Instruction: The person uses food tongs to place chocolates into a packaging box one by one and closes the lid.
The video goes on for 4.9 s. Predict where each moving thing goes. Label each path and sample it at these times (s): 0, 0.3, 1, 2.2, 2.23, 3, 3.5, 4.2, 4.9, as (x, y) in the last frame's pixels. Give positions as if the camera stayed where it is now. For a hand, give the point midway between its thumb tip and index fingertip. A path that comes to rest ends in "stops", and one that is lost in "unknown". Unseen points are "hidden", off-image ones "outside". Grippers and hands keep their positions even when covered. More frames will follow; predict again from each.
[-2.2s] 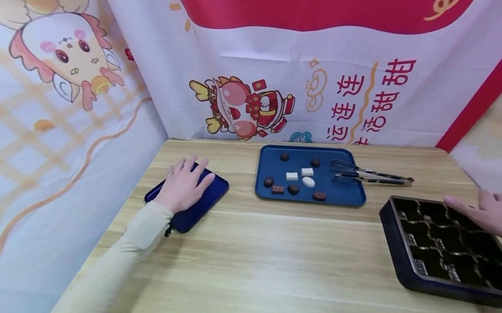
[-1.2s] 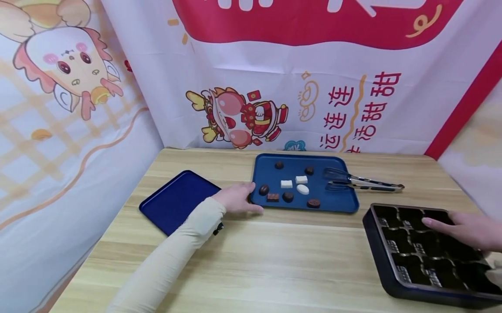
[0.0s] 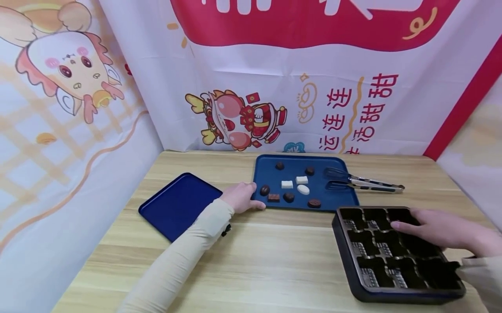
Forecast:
square tin box with nine compartments: (395, 250) (385, 250) (362, 251) (303, 251) (301, 252) stops
left hand: (257, 200) (256, 201) (257, 201) (257, 200) (257, 199) (260, 208) stops
right hand: (397, 223) (387, 222) (367, 223) (324, 227) (323, 227) (327, 208) (369, 178) (368, 183) (368, 187)

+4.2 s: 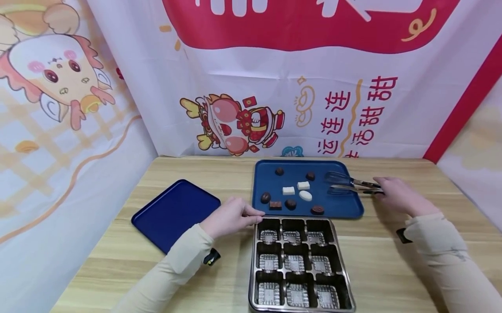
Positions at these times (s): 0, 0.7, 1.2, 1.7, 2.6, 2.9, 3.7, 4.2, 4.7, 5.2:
metal food tongs: (365, 187) (365, 187) (364, 187) (363, 189) (358, 188) (359, 195) (358, 198) (356, 198) stops
oval ridged brown chocolate: (318, 210) (318, 210) (318, 210) (318, 210) (318, 210) (318, 210) (317, 203) (316, 201) (316, 193) (317, 194)
right hand: (370, 187) (370, 192) (372, 195) (368, 195) (353, 192) (348, 199) stops

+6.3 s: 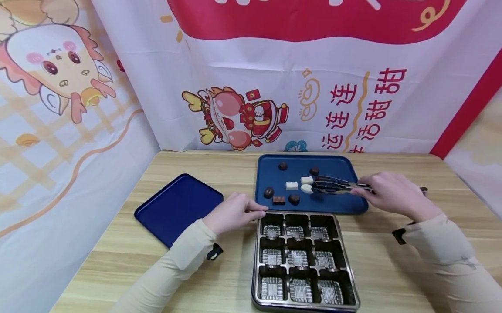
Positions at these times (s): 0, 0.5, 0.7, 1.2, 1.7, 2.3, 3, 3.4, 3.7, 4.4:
metal food tongs: (361, 188) (358, 187) (354, 188) (346, 197) (324, 214) (313, 214) (314, 213) (334, 197) (344, 190) (320, 188)
oval ridged brown chocolate: (318, 187) (313, 187) (309, 189) (297, 199) (276, 220) (271, 227) (274, 233) stops
right hand: (353, 194) (346, 192) (346, 195) (334, 202) (313, 217) (307, 220) (308, 219) (325, 203) (336, 197) (314, 195)

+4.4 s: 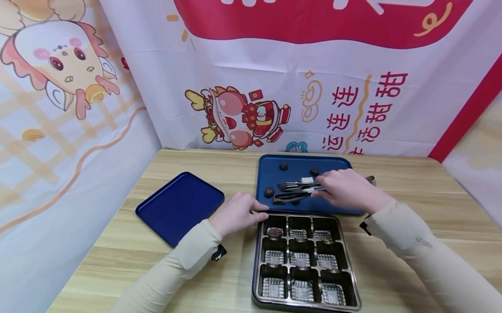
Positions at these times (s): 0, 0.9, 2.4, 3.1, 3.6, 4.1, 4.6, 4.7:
metal food tongs: (321, 189) (312, 187) (329, 181) (334, 178) (348, 180) (357, 196) (346, 214) (343, 213)
rectangular brown chocolate: (279, 200) (279, 198) (291, 185) (292, 183) (298, 186) (301, 202) (297, 224) (296, 225)
right hand: (315, 195) (305, 195) (321, 188) (329, 185) (342, 189) (346, 203) (340, 221) (338, 221)

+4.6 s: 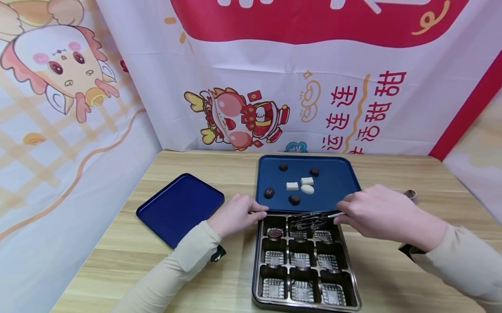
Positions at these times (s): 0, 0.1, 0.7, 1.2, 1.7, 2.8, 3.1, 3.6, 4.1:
metal food tongs: (344, 214) (342, 213) (338, 213) (340, 211) (354, 191) (336, 197) (335, 197) (336, 198) (340, 196)
right hand: (339, 220) (337, 221) (334, 222) (334, 220) (347, 200) (329, 203) stops

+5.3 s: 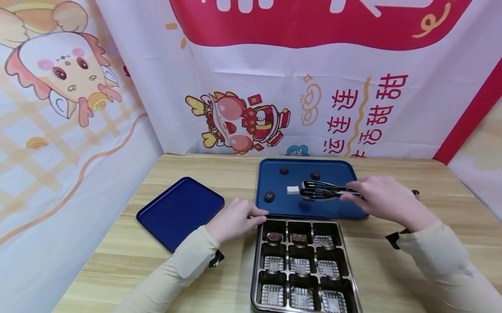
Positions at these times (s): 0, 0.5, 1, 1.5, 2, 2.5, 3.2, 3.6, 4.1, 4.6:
metal food tongs: (354, 193) (379, 207) (387, 225) (383, 230) (379, 232) (382, 222) (381, 200) (373, 197) (348, 188) (346, 187)
dark heart-shaped chocolate: (307, 194) (321, 205) (324, 228) (324, 235) (324, 238) stops
right hand: (344, 199) (364, 212) (371, 230) (368, 236) (367, 240) (366, 229) (365, 203) (363, 201) (341, 194) (339, 193)

